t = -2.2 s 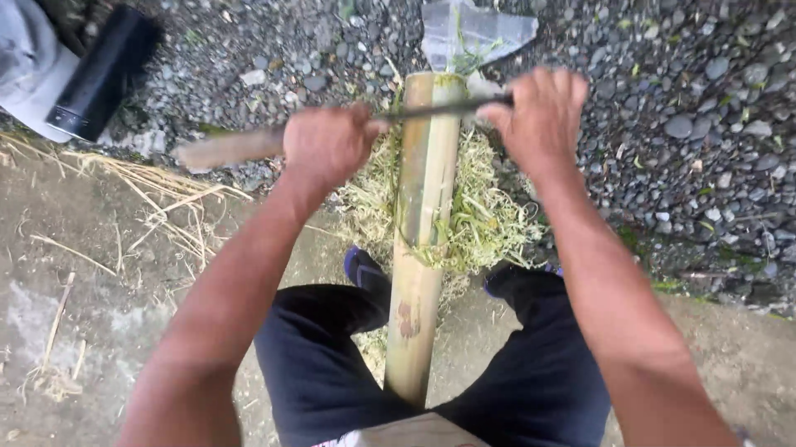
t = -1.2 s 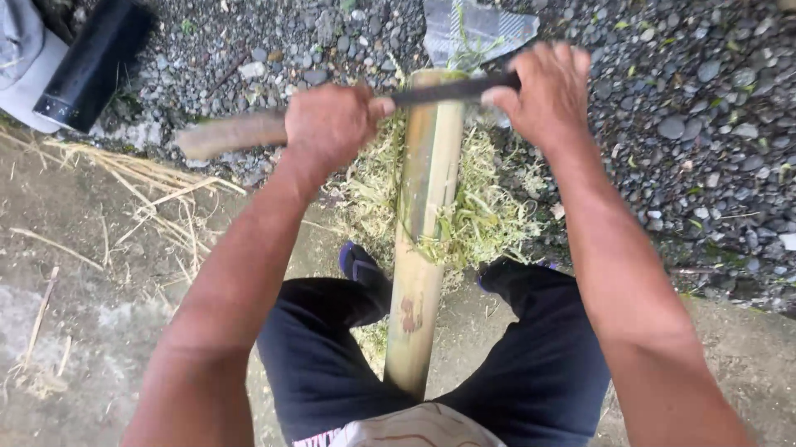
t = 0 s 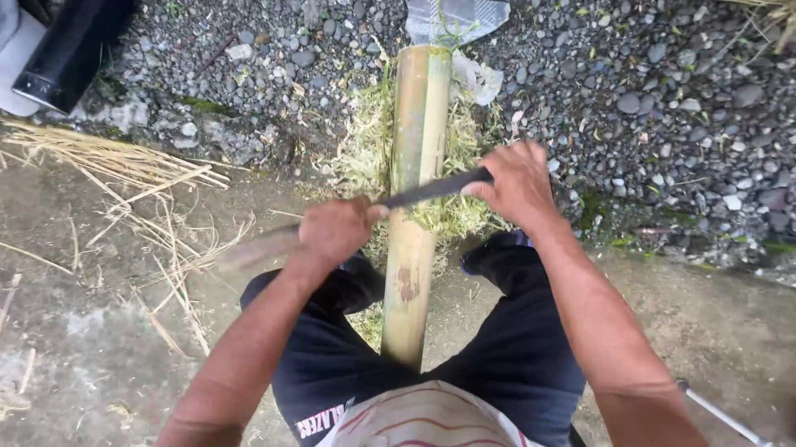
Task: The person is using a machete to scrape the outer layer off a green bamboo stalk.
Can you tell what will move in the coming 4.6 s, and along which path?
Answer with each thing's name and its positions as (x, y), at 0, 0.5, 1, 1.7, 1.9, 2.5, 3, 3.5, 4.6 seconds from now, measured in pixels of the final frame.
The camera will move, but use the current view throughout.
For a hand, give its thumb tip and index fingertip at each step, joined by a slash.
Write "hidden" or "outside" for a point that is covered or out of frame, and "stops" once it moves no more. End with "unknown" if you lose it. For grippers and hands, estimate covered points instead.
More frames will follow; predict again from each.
machete with wooden handle: (383, 205) (384, 206) (393, 160) (395, 142) (391, 154) (390, 74) (390, 112) (384, 146) (380, 182)
left hand: (386, 209)/(363, 212) (346, 213)/(337, 208) (355, 157)/(341, 158) (349, 156)/(335, 161) (350, 141)/(335, 148) (382, 80)/(361, 83) (390, 120)/(358, 131) (381, 139)/(353, 152) (383, 182)/(357, 194)
right hand: (461, 190)/(486, 173) (509, 195)/(504, 170) (521, 155)/(511, 129) (521, 155)/(513, 126) (527, 148)/(518, 117) (491, 70)/(497, 62) (476, 122)/(495, 117) (464, 135)/(486, 127) (465, 177)/(485, 166)

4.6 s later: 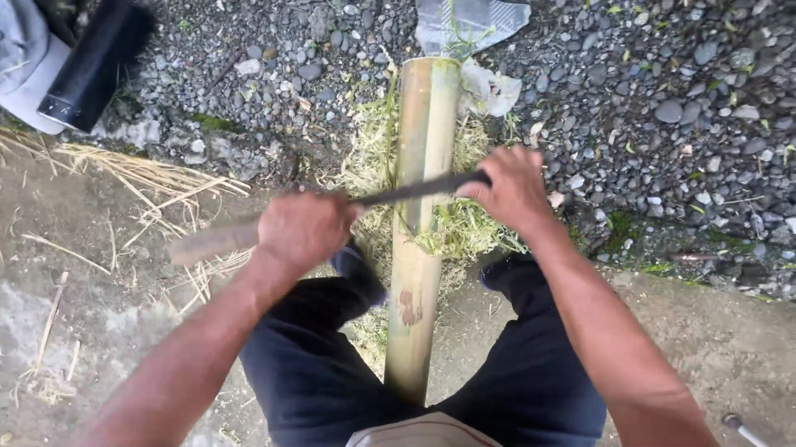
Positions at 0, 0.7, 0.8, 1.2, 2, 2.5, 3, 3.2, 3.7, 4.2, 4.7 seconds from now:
machete with wooden handle: (362, 201) (366, 201) (365, 219) (377, 104) (366, 244) (344, 197) (351, 171) (383, 161) (402, 106) (406, 129) (400, 178)
green bamboo stalk: (418, 233) (418, 233) (418, 233) (418, 233) (418, 233) (425, 236) (434, 248) (443, 233) (431, 246) stops
left hand: (361, 206)/(336, 216) (361, 206)/(333, 212) (357, 223)/(335, 228) (379, 111)/(349, 118) (355, 257)/(341, 254) (343, 244)/(347, 255) (341, 238)/(343, 254) (356, 211)/(352, 225) (387, 121)/(360, 136) (389, 138)/(370, 141) (371, 201)/(364, 204)
right hand: (459, 192)/(484, 177) (463, 191)/(492, 181) (459, 207)/(489, 196) (488, 99)/(518, 77) (455, 245)/(485, 224) (414, 326)/(426, 297) (400, 345)/(432, 303) (406, 339)/(435, 302) (502, 86)/(521, 31) (510, 132)/(549, 111) (490, 191)/(529, 182)

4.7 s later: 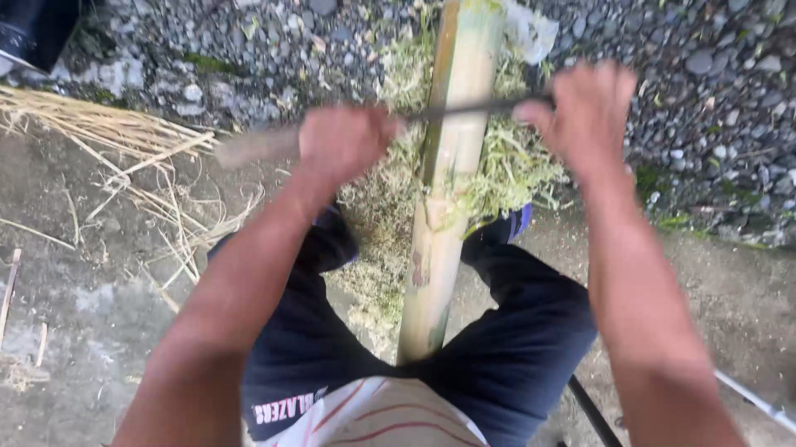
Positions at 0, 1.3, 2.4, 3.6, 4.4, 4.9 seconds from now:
machete with wooden handle: (420, 115) (413, 167) (409, 177) (413, 203) (421, 166) (425, 165)
left hand: (393, 137)/(382, 142) (392, 166)/(364, 182) (376, 176)/(365, 183) (387, 210)/(373, 215) (399, 178)/(373, 185) (396, 180)/(372, 192)
right hand: (510, 131)/(548, 123) (499, 156)/(531, 140) (482, 157)/(517, 141) (482, 192)/(505, 178) (500, 166)/(529, 146) (491, 172)/(520, 156)

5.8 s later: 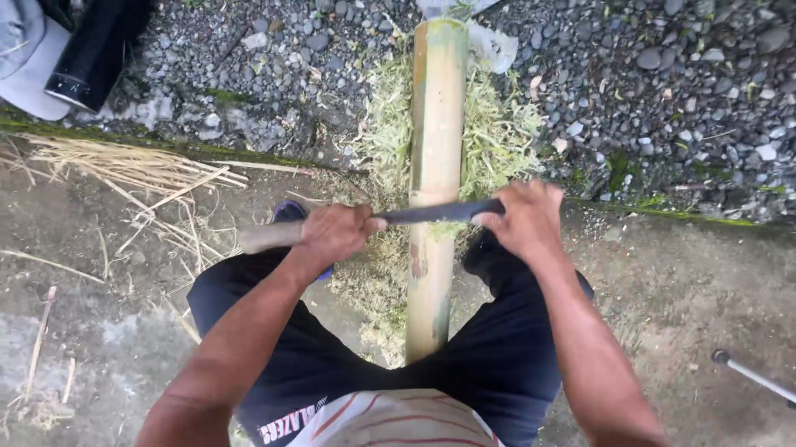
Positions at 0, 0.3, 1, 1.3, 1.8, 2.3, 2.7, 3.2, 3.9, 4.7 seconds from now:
machete with wooden handle: (398, 217) (400, 174) (396, 134) (390, 84) (393, 174) (392, 197) (392, 197) (386, 206) (393, 154) (340, 123)
left hand: (380, 205)/(360, 209) (386, 171)/(358, 183) (383, 143)/(355, 159) (381, 89)/(352, 112) (379, 200)/(361, 213) (378, 210)/(364, 225) (376, 212)/(366, 227) (367, 213)/(352, 221) (375, 168)/(347, 175) (334, 166)/(333, 189)
right hand: (473, 199)/(496, 184) (477, 166)/(500, 153) (472, 131)/(501, 117) (475, 72)/(498, 51) (452, 169)/(473, 152) (446, 182)/(461, 161) (444, 184)/(464, 167) (450, 183)/(467, 170) (462, 156)/(484, 141) (397, 247)/(438, 225)

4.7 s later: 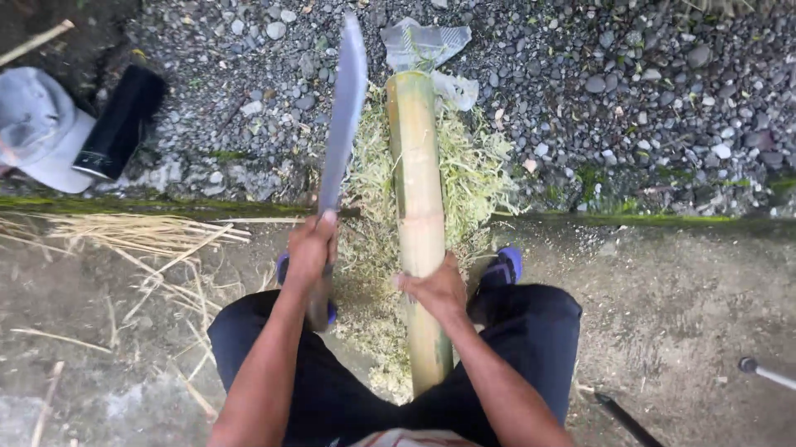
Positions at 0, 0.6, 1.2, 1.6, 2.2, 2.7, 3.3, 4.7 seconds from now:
machete with wooden handle: (335, 174) (311, 182) (329, 188) (334, 178) (362, 109) (366, 105) (385, 222) (392, 214)
green bamboo stalk: (422, 232) (422, 242) (422, 251) (424, 236) stops
left hand: (333, 213)/(333, 233) (321, 230)/(321, 242) (324, 236)/(322, 256) (318, 211)/(319, 227) (356, 110)/(340, 124) (359, 112)/(344, 125) (377, 225)/(361, 235) (379, 217)/(371, 223)
right hand: (397, 281)/(435, 257) (415, 299)/(420, 271) (415, 303)/(417, 273) (425, 275)/(447, 268) (438, 72)/(443, 26) (433, 79)/(446, 42) (451, 195)/(466, 165) (455, 175)/(475, 151)

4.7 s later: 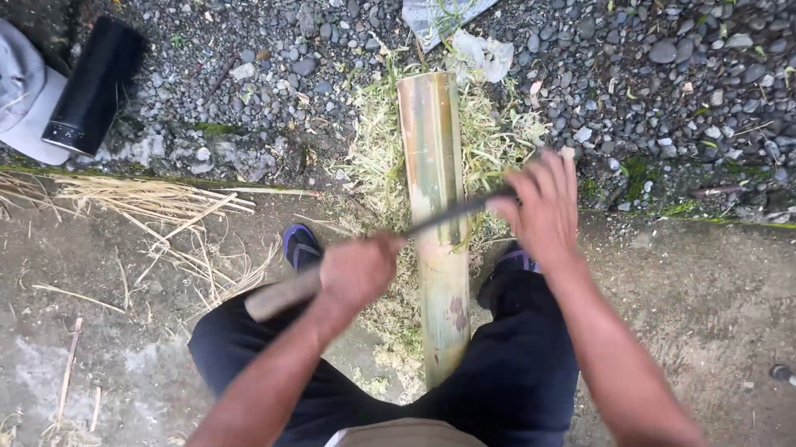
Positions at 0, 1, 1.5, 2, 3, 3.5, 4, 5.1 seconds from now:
machete with wooden handle: (405, 233) (397, 130) (398, 281) (392, 129) (387, 184) (390, 236) (385, 154) (400, 216)
left hand: (390, 238)/(382, 241) (397, 139)/(378, 146) (389, 295)/(377, 300) (390, 136)/(376, 140) (376, 199)/(364, 205) (377, 237)/(369, 239) (377, 165)/(356, 171) (383, 237)/(370, 235)
right hand: (481, 194)/(507, 165) (466, 101)/(487, 60) (472, 237)/(483, 204) (471, 98)/(491, 60) (476, 154)/(497, 123) (480, 188)/(499, 169) (474, 125)/(499, 102) (489, 188)/(505, 167)

